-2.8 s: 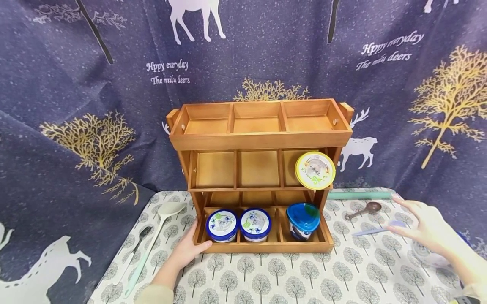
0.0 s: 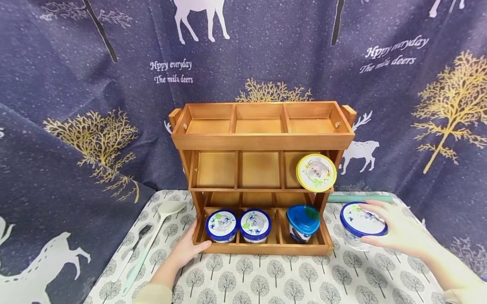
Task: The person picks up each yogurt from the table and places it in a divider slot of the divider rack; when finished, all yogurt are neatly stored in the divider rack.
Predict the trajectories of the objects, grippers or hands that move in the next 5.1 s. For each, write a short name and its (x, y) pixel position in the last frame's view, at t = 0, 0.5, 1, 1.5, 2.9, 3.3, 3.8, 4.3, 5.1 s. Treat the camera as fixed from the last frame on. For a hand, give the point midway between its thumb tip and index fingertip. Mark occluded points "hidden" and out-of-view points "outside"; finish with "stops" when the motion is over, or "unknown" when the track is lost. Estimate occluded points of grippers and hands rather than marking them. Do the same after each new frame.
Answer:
yogurt cup with blue-rimmed white lid: (361, 224) (338, 226) (308, 218) (272, 184) (261, 171) stops
right hand: (361, 224) (336, 230) (306, 223) (270, 189) (260, 178) (259, 180) (261, 179) (274, 184) (320, 186)

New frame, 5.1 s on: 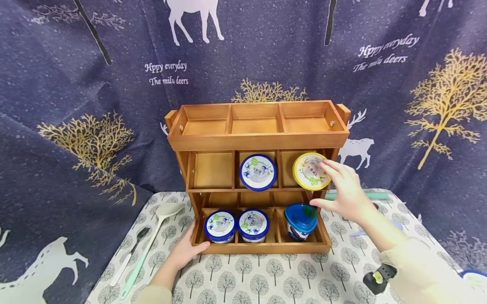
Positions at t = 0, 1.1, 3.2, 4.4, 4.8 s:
yogurt cup with blue-rimmed white lid: (474, 283) (474, 283) (474, 283) hidden (439, 265)
right hand: (316, 184) (379, 203) unknown

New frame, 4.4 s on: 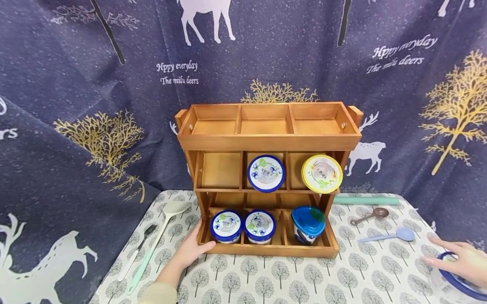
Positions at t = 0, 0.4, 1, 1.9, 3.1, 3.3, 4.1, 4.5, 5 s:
yogurt cup with blue-rimmed white lid: hidden (457, 275) (449, 270) (378, 231) (310, 229) (297, 227) (241, 218) (229, 197) (222, 185)

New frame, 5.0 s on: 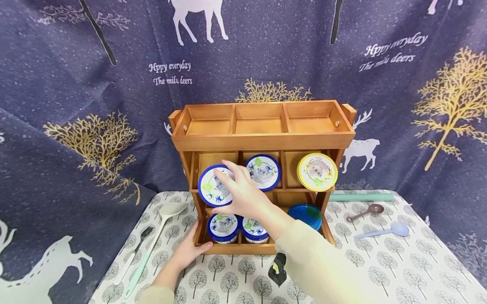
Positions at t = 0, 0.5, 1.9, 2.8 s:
yogurt cup with blue-rimmed white lid: (218, 186) (214, 177) stops
right hand: (212, 193) (208, 182) (211, 181) (228, 182)

